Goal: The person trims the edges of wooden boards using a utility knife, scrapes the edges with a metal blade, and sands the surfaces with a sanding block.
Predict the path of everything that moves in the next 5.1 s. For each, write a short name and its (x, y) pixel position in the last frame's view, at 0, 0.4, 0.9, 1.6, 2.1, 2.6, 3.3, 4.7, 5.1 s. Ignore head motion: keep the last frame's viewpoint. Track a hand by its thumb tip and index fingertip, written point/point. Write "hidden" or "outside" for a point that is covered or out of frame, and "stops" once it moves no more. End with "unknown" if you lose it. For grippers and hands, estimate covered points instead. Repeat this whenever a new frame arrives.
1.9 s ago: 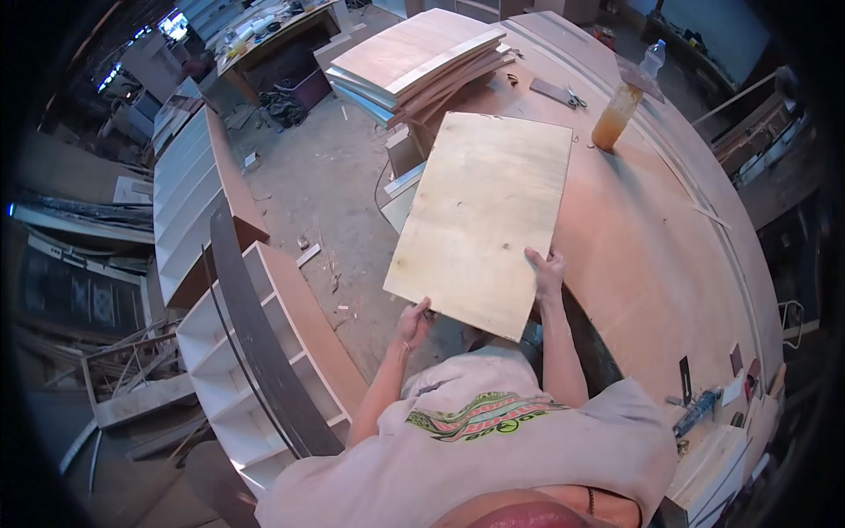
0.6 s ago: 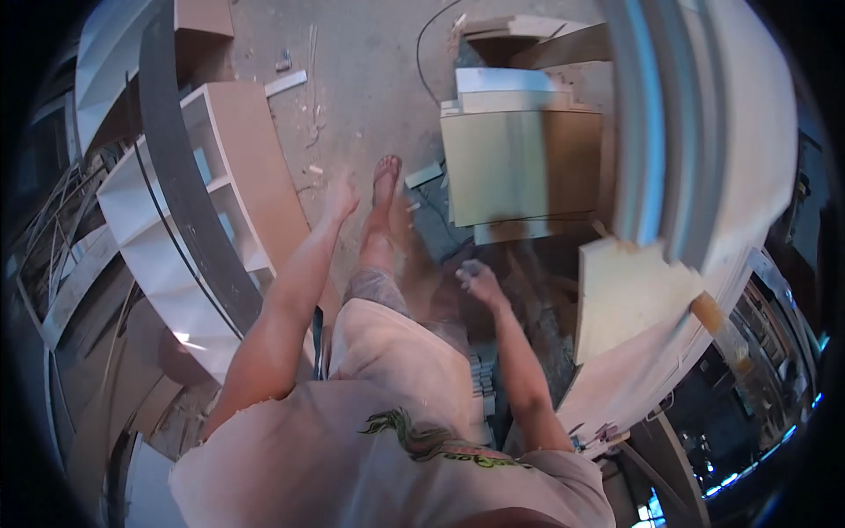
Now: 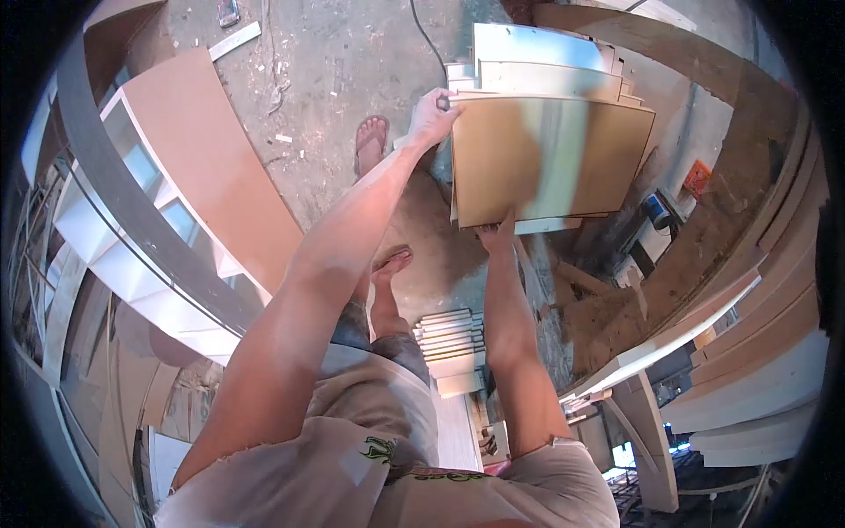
plywood board with dark stripe and white back: (548, 158) (568, 184) (566, 216) (470, 437) outside (619, 527) (629, 471) (644, 401) (652, 394)
left hand: (466, 109)/(454, 95) (469, 128)/(462, 121) (501, 145)/(485, 132) (348, 370)/(348, 344) (231, 472)/(220, 418) (629, 487)/(633, 460) (623, 435)/(630, 410) (649, 511)/(661, 511) (659, 506)/(676, 500)
right hand: (514, 204)/(497, 205) (515, 215)/(491, 218) (513, 223)/(494, 211) (451, 348)/(434, 339) (450, 496)/(445, 462) (587, 490)/(583, 479) (610, 441)/(605, 433) (564, 404)/(569, 406) (545, 417)/(546, 422)

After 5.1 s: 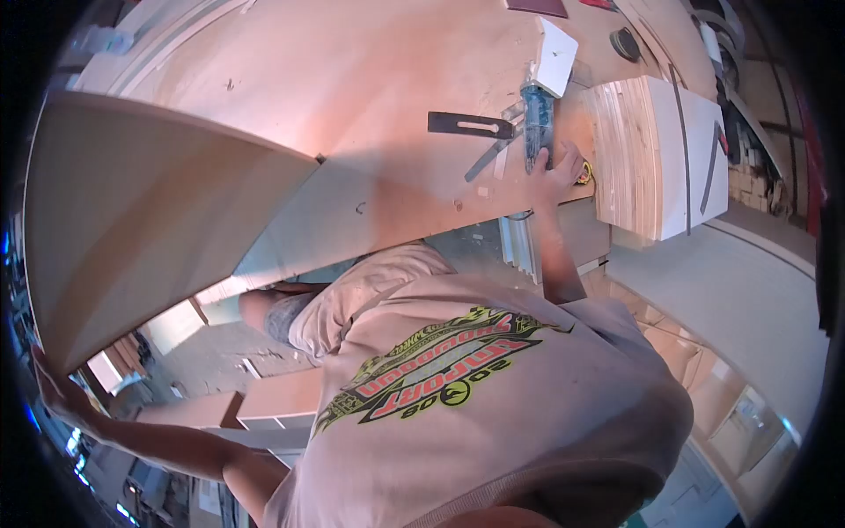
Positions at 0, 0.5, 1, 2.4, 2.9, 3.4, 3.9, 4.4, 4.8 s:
plywood board with dark stripe and white back: (152, 218) (157, 239) (211, 328) hidden (234, 135) (216, 156) (154, 134) (184, 190) (193, 168)
red utility knife: (597, 4) (597, 4) (597, 4) (597, 4) (597, 4) (597, 4) outside (340, 171) (332, 173)
left hand: (36, 356)/(33, 341) (56, 388)/(62, 379) (107, 398)/(97, 414) unknown
right hand: (541, 151)/(565, 140) (462, 118)/(481, 104) (348, 124)/(352, 103) unknown

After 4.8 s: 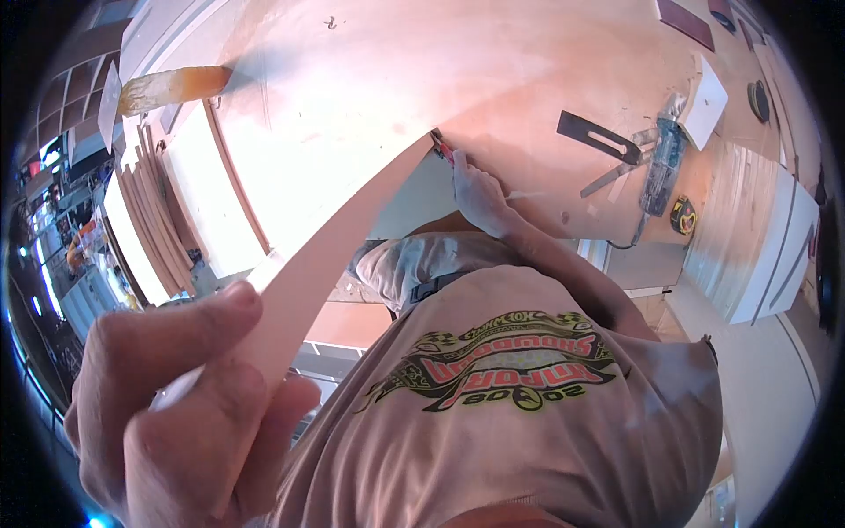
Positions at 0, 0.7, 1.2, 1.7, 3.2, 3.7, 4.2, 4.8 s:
plywood board with dark stripe and white back: (317, 257) (324, 192) (303, 166) (299, 166) (194, 289) (218, 356) (258, 405) (237, 411)
red utility knife: (445, 149) (468, 182) (447, 154) (446, 149) (586, 126) stops
left hand: (279, 383)/(249, 361) (273, 378)/(229, 314) (282, 356)/(222, 320) (280, 335)/(214, 337) (97, 302)/(108, 303) (138, 293)/(40, 242) (243, 392)/(160, 397) (250, 398)/(167, 399)
right hand: (457, 177)/(461, 168) (476, 196)/(479, 183) (464, 184)/(466, 171) (457, 172)/(465, 164) (492, 231)/(493, 207) (442, 210)/(426, 126) (319, 408)/(239, 325) (278, 478)/(236, 358)

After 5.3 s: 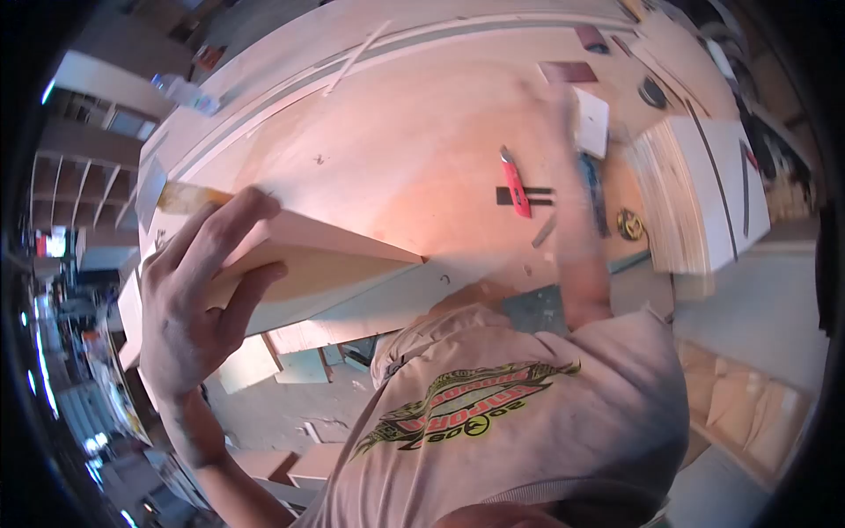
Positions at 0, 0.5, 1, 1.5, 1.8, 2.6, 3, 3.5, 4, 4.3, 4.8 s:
plywood board with dark stripe and white back: (297, 264) (239, 289) (239, 318) (236, 323) (247, 316) (253, 324) (258, 314) (263, 302) (249, 318) (248, 330) (194, 325)
white sanding block: (591, 123) (583, 87) (332, 159) (356, 161) (360, 160) (428, 232) (455, 239) (434, 219) (429, 35) (481, 239) (535, 212)
left hand: (271, 269)/(259, 185) (266, 213)/(236, 182) (258, 229)/(219, 208) (245, 236)/(217, 212) (256, 225)/(227, 200) (244, 257)/(217, 235) (249, 254)/(215, 233) (271, 250)/(237, 202) (284, 271)/(231, 253) (277, 250)/(228, 226) (91, 287)/(87, 291)
right hand: (509, 84)/(527, 83) (563, 99)/(583, 75) (310, 250)/(313, 118) (323, 252)/(321, 117) (320, 257)/(332, 112) (412, 258)/(402, 216) (433, 234)/(438, 237) (390, 196)/(400, 200) (377, 92)/(422, 23) (458, 262)/(449, 239) (426, 241)/(427, 228)

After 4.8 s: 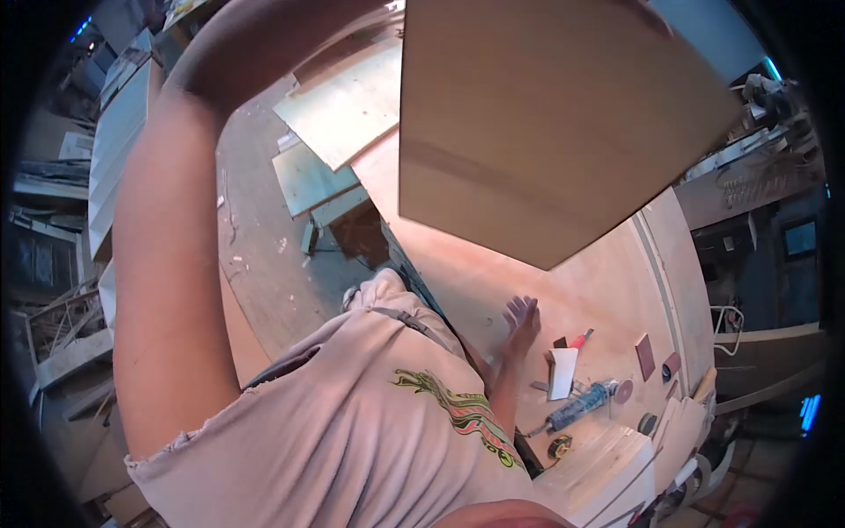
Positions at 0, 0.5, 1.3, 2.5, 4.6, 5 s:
plywood board with dark stripe and white back: (541, 125) (543, 122) (477, 267) (475, 271) hidden hidden
left hand: (632, 46)/(596, 12) outside (433, 172)/(425, 158) (403, 273)/(404, 271) unknown
right hand: (535, 302)/(532, 295) (587, 284)/(579, 270) (530, 352)/(518, 357) (555, 373)/(570, 365) unknown

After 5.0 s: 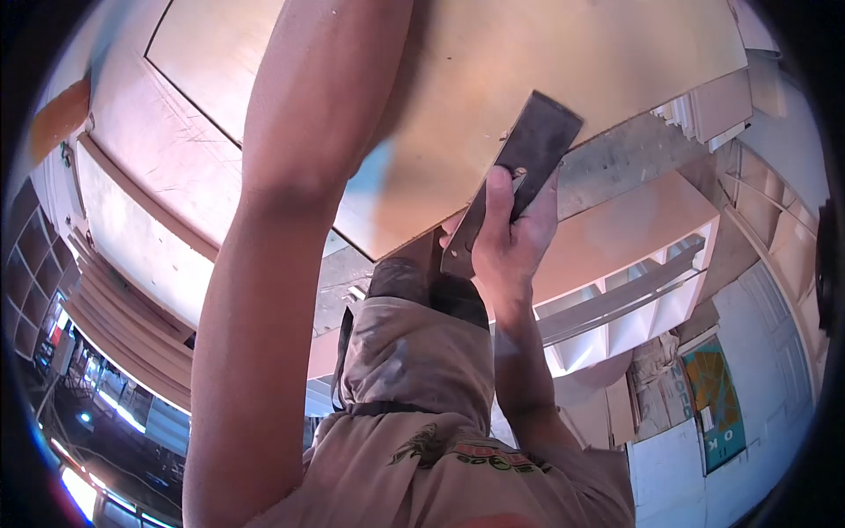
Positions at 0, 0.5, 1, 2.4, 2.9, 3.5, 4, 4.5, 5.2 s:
plywood board with dark stripe and white back: hidden (442, 100) (446, 103) (417, 116) (429, 74) (421, 51) outside outside outside
dark slotted metal blade: hidden (479, 209) (458, 226) (565, 264) (518, 250) (577, 214) (626, 208) (708, 182) (763, 111)

